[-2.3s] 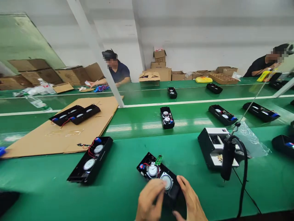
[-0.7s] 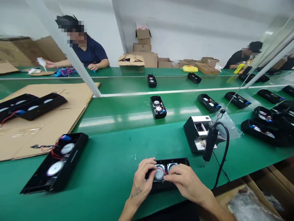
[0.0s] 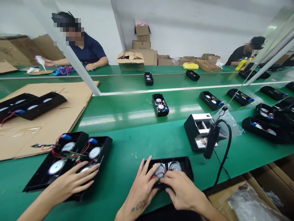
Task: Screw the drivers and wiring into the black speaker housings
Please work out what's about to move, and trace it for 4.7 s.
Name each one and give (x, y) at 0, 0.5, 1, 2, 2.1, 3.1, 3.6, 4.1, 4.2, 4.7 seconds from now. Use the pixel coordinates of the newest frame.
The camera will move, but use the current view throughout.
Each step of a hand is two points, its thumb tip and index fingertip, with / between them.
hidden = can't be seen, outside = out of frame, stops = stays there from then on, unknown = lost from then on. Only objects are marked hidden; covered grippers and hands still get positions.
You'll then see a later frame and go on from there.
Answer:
black speaker housing with two drivers: (169, 172) (170, 170) (166, 160) (168, 160) (168, 160) (169, 170) (170, 167) stops
black corded electric screwdriver: (211, 141) (211, 141) (211, 141) (211, 141) (211, 141) (214, 143) (248, 138) (231, 142) (244, 155) (242, 165)
left hand: (154, 183)/(158, 181) (159, 185)/(162, 179) (160, 174)/(154, 167) (163, 176)/(155, 170) (162, 175)/(154, 169) (160, 187)/(158, 182) (163, 180)/(162, 180) (163, 179)/(163, 179) (165, 180)/(163, 179) (166, 181)/(164, 179)
right hand: (168, 189)/(160, 186) (169, 185)/(159, 181) (164, 170)/(161, 164) (162, 174)/(159, 164) (161, 173)/(159, 164) (207, 143)/(213, 139) (228, 132)/(236, 130) (212, 141)/(217, 134) (219, 153)/(226, 144) (225, 163)/(227, 152)

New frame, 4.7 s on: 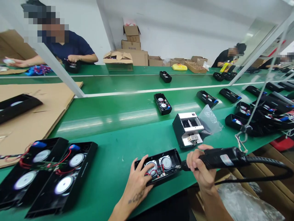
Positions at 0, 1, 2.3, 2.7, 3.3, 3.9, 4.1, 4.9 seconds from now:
black corded electric screwdriver: (214, 159) (217, 130) (219, 168) (208, 188) (214, 188) (220, 190) (220, 189) (219, 193)
left hand: (154, 183)/(151, 181) (155, 183)/(151, 180) (152, 183)/(150, 182) outside/(166, 212) (164, 206)/(162, 206) (160, 196)/(161, 201) stops
right hand: (202, 159)/(204, 148) (201, 126)/(206, 127) (208, 168)/(207, 163) (206, 205)/(197, 190) (208, 199)/(202, 187) (216, 199)/(211, 187) (217, 197)/(211, 185) (213, 199)/(210, 189)

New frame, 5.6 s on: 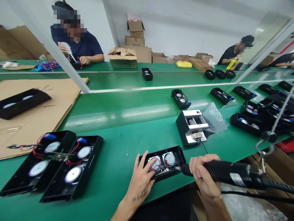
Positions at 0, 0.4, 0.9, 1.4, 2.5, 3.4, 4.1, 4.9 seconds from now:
black corded electric screwdriver: (223, 172) (209, 166) (202, 177) (216, 171) (226, 128) (228, 130) (238, 136) (225, 168)
left hand: (155, 178)/(155, 175) (155, 178)/(155, 175) (157, 179)/(155, 175) (156, 179)/(155, 175) (156, 171)/(158, 171) (161, 174)/(158, 172) (159, 172)/(158, 171) (170, 186)/(169, 188)
right hand: (201, 166)/(205, 162) (191, 163)/(194, 159) (181, 170)/(185, 172) (201, 166)/(205, 161) (210, 122)/(215, 126) (211, 123)/(218, 125) (220, 132)/(225, 129) (215, 165)/(214, 157)

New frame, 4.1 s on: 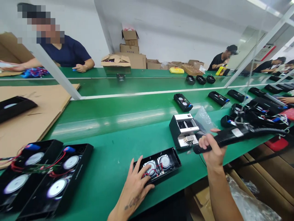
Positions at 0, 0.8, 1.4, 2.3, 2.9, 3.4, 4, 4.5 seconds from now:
black speaker housing with two drivers: (157, 166) (157, 168) (157, 168) (156, 168) (155, 168) (155, 167) (154, 163) (155, 158)
black corded electric screwdriver: (221, 138) (207, 170) (205, 180) (175, 170) hidden hidden (184, 164) (186, 143)
left hand: (152, 179)/(151, 179) (161, 193)/(161, 196) (161, 200)/(162, 201) (153, 184)/(153, 180) (152, 183)/(153, 180) (152, 180)/(155, 176) (150, 179)/(151, 176) (148, 167)/(144, 165)
right hand: (206, 135)/(211, 132) (201, 167)/(200, 159) (199, 180)/(198, 172) (162, 171)/(166, 164) unknown

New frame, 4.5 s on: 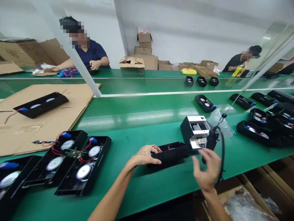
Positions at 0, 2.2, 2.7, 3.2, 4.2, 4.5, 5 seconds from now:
black speaker housing with two drivers: (168, 155) (152, 104) stops
black speaker housing with two drivers: (86, 165) (86, 165) (105, 164) (141, 168) (164, 168) stops
left hand: (161, 164)/(156, 161) (129, 145)/(130, 139) (119, 176)/(118, 163) (142, 182)/(147, 176) (153, 185)/(155, 176) (151, 183)/(156, 177) (151, 182)/(159, 176)

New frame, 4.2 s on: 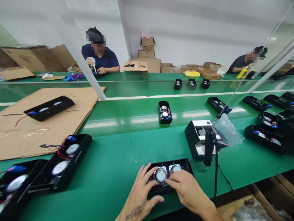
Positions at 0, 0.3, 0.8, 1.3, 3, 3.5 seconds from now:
black speaker housing with two drivers: (169, 176) (170, 176) (170, 175) (169, 166) hidden hidden
black corded electric screwdriver: (209, 147) (209, 147) (209, 147) (209, 147) (214, 140) (248, 158)
left hand: (158, 194)/(159, 184) (155, 191)/(161, 185) (155, 189)/(163, 184) (162, 182)/(158, 176) unknown
right hand: (173, 183)/(165, 183) (171, 186)/(166, 189) (170, 198)/(163, 189) (168, 179)/(161, 169) (207, 145)/(212, 137) (229, 148)/(228, 147)

